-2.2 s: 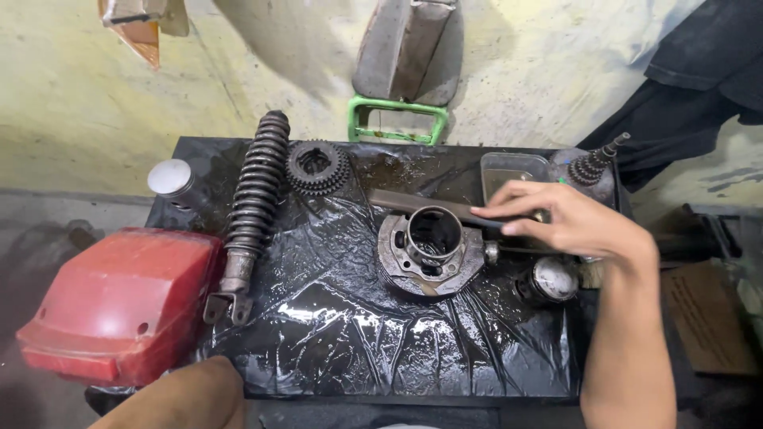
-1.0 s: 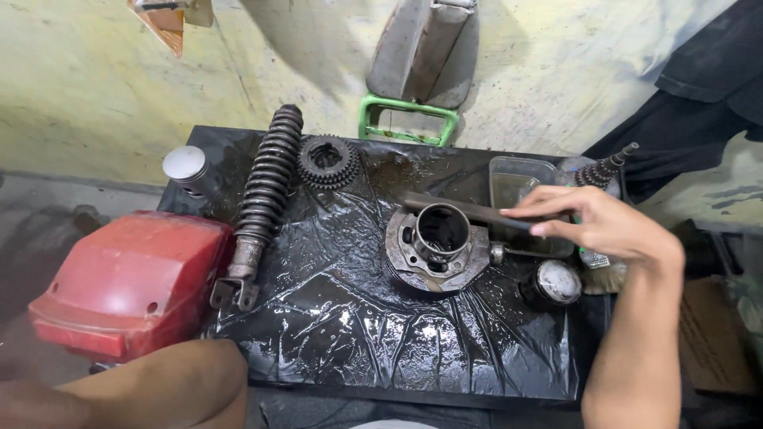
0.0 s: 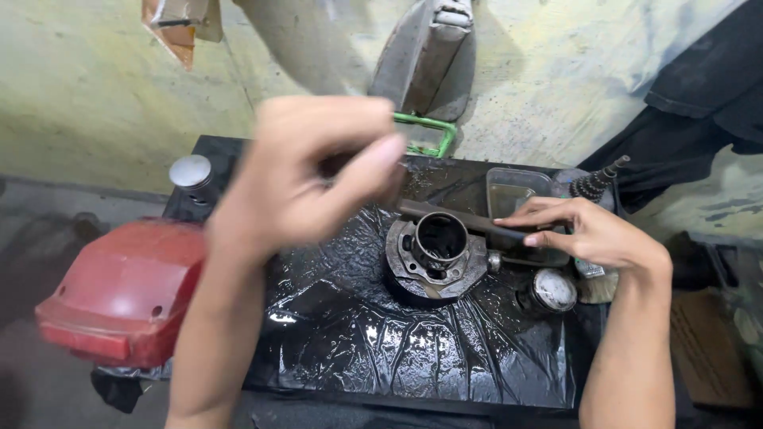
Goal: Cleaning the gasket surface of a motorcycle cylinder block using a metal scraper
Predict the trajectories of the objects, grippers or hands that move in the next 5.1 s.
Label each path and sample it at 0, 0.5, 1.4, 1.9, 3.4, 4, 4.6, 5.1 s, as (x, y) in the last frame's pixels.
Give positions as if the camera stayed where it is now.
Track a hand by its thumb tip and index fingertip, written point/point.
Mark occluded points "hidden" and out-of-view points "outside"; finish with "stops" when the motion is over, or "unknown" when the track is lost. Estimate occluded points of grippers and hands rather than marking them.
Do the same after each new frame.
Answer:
long flat dark metal scraper: (472, 223) (475, 223) (474, 219) (482, 216) (476, 311) (432, 288) (448, 309) (467, 325)
left hand: (391, 148)/(373, 201) (431, 156)/(425, 168) (392, 176)/(407, 195) (393, 178)/(404, 194) (396, 196)/(393, 195) (397, 197)/(398, 192) stops
right hand: (521, 244)/(494, 227) (522, 242)/(494, 227) (523, 236)/(497, 220) (530, 230)/(504, 214) (523, 342)/(500, 317) (474, 334)/(461, 304) (488, 356)/(478, 321) (516, 354)/(489, 335)

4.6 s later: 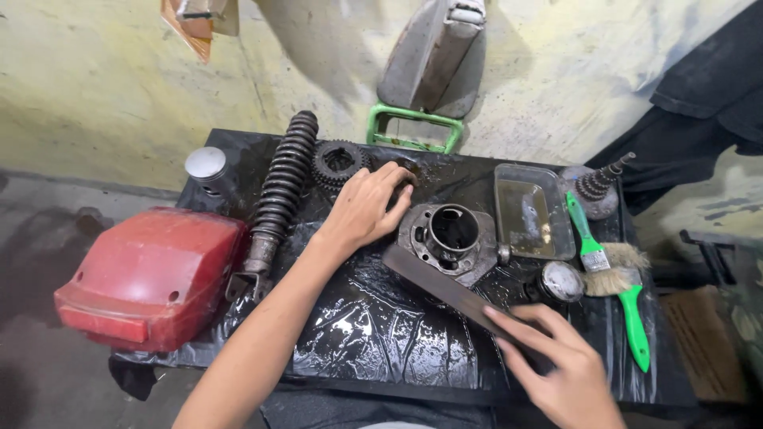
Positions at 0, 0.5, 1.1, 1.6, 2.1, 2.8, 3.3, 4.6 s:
long flat dark metal scraper: (460, 298) (478, 314) (431, 299) (464, 308) (457, 299) (433, 289) (430, 284) (464, 309)
left hand: (410, 190)/(410, 181) (408, 187)/(408, 179) (405, 182)/(406, 173) (402, 180)/(404, 173) (390, 171)/(392, 163) (381, 165)/(384, 157) (377, 163)/(380, 154) (395, 163)/(383, 145)
right hand: (500, 344)/(490, 310) (527, 343)/(501, 323) (477, 328)/(454, 313) (512, 334)/(501, 315) (487, 348)/(483, 318) (471, 333)/(465, 305) (466, 329)/(460, 300) (499, 355)/(494, 319)

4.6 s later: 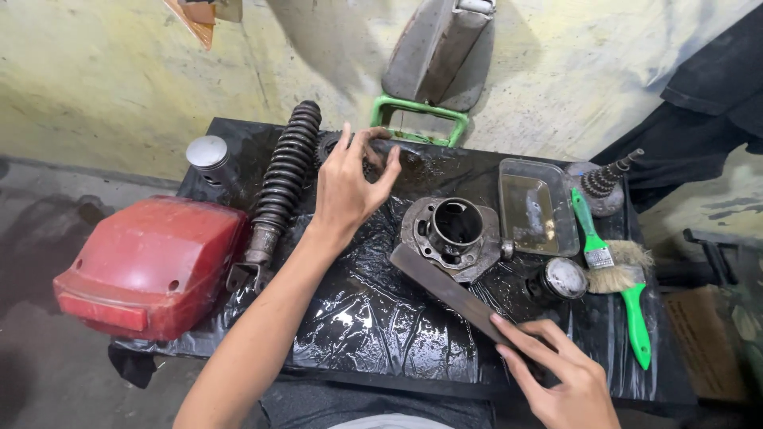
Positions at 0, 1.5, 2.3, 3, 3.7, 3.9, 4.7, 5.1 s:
long flat dark metal scraper: (465, 304) (437, 283) (460, 302) (437, 282) (428, 277) (446, 289) (468, 291) (457, 278)
left hand: (398, 154)/(387, 136) (377, 141)/(383, 133) (400, 171)/(409, 157) (375, 175)/(409, 155) (381, 174)/(409, 155) (382, 173)/(410, 154) (389, 176)/(403, 158) (395, 180)/(408, 165)
right hand: (499, 350)/(495, 315) (469, 330)/(465, 296) (495, 350)/(489, 312) (471, 332)/(467, 297) (465, 325)/(460, 291) (480, 338)/(476, 306) (497, 332)/(500, 309) (491, 324)/(491, 292)

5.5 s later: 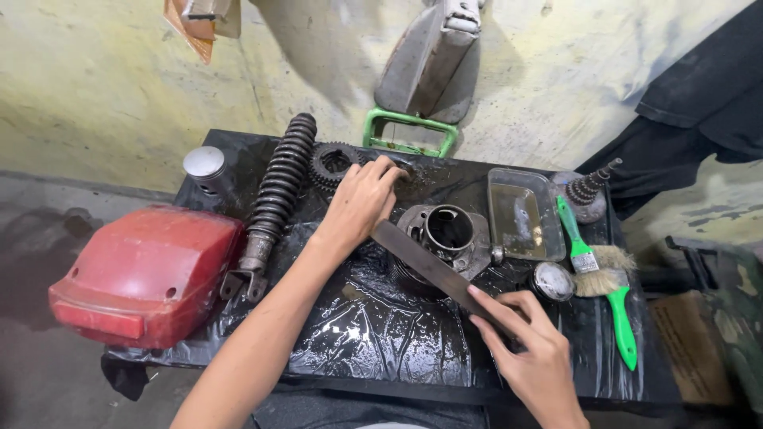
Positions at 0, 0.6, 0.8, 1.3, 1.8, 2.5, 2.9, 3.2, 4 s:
long flat dark metal scraper: (444, 278) (447, 294) (443, 295) (434, 295) (433, 288) (444, 298) (451, 299) (445, 295) (436, 288)
right hand: (477, 322)/(474, 290) (478, 338)/(475, 306) (477, 337)/(474, 307) (470, 335)/(467, 302) (466, 333)/(464, 301) (476, 342)/(473, 307) (481, 344)/(479, 307) (477, 341)/(474, 304) (468, 333)/(467, 296)

